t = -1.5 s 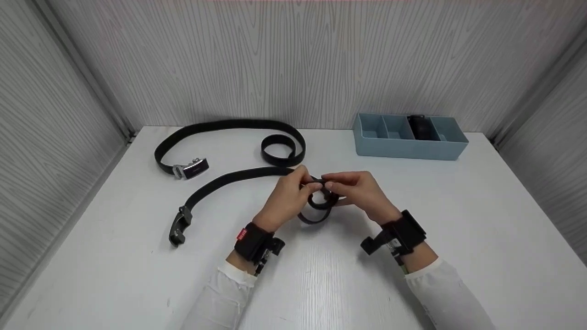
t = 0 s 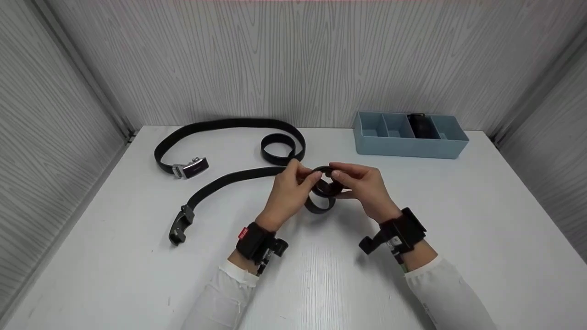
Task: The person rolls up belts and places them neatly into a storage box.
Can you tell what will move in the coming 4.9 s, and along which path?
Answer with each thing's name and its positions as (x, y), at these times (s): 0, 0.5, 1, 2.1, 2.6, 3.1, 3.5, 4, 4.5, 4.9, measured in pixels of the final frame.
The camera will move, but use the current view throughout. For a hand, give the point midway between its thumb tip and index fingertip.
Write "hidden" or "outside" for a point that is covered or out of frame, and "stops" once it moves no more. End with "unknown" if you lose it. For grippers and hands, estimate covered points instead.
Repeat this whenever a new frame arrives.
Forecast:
black leather belt with dark buckle: (326, 183) (320, 191) (323, 184) (321, 187) (321, 196) (323, 186) (321, 194) (321, 187) stops
right hand: (327, 165) (321, 173) (327, 167) (324, 170) (322, 177) (327, 169) (323, 176) stops

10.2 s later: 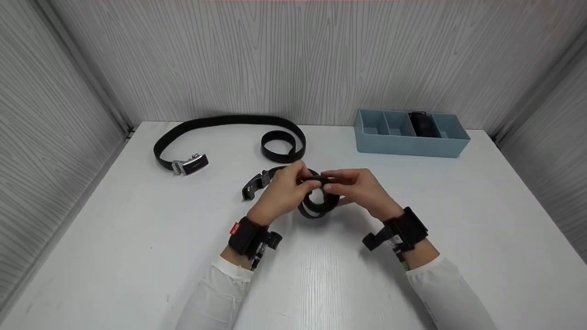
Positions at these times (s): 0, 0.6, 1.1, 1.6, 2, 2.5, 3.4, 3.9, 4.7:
black leather belt with dark buckle: (320, 194) (322, 184) (321, 191) (320, 187) (321, 187) (319, 195) (319, 193) (322, 181) (316, 185)

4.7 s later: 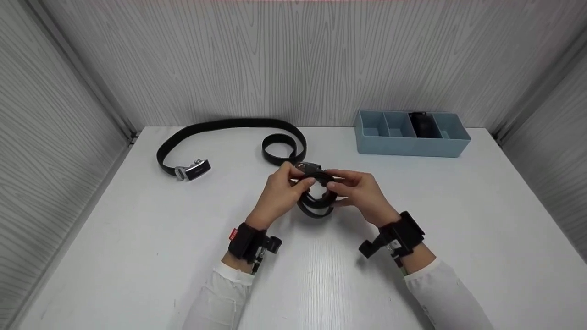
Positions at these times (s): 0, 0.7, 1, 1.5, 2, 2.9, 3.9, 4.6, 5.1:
black leather belt with dark buckle: (316, 190) (318, 197) (320, 189) (320, 206) (319, 195) (322, 191) (322, 191) (322, 203) (321, 191)
left hand: (305, 175) (307, 179) (304, 175) (306, 188) (303, 179) (305, 179) (307, 180) (307, 188) (304, 180)

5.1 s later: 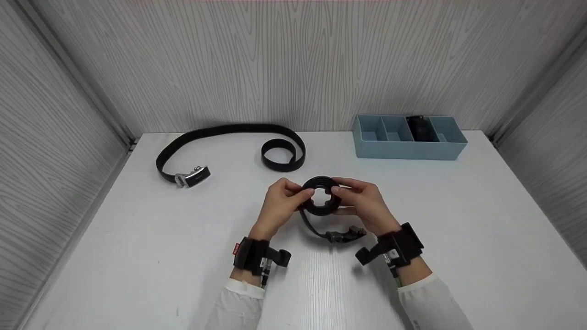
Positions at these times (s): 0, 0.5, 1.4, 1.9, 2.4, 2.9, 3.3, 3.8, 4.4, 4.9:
black leather belt with dark buckle: (321, 197) (322, 210) (324, 208) (324, 198) (322, 206) (323, 202) (322, 198) (325, 207) (323, 201) (326, 208)

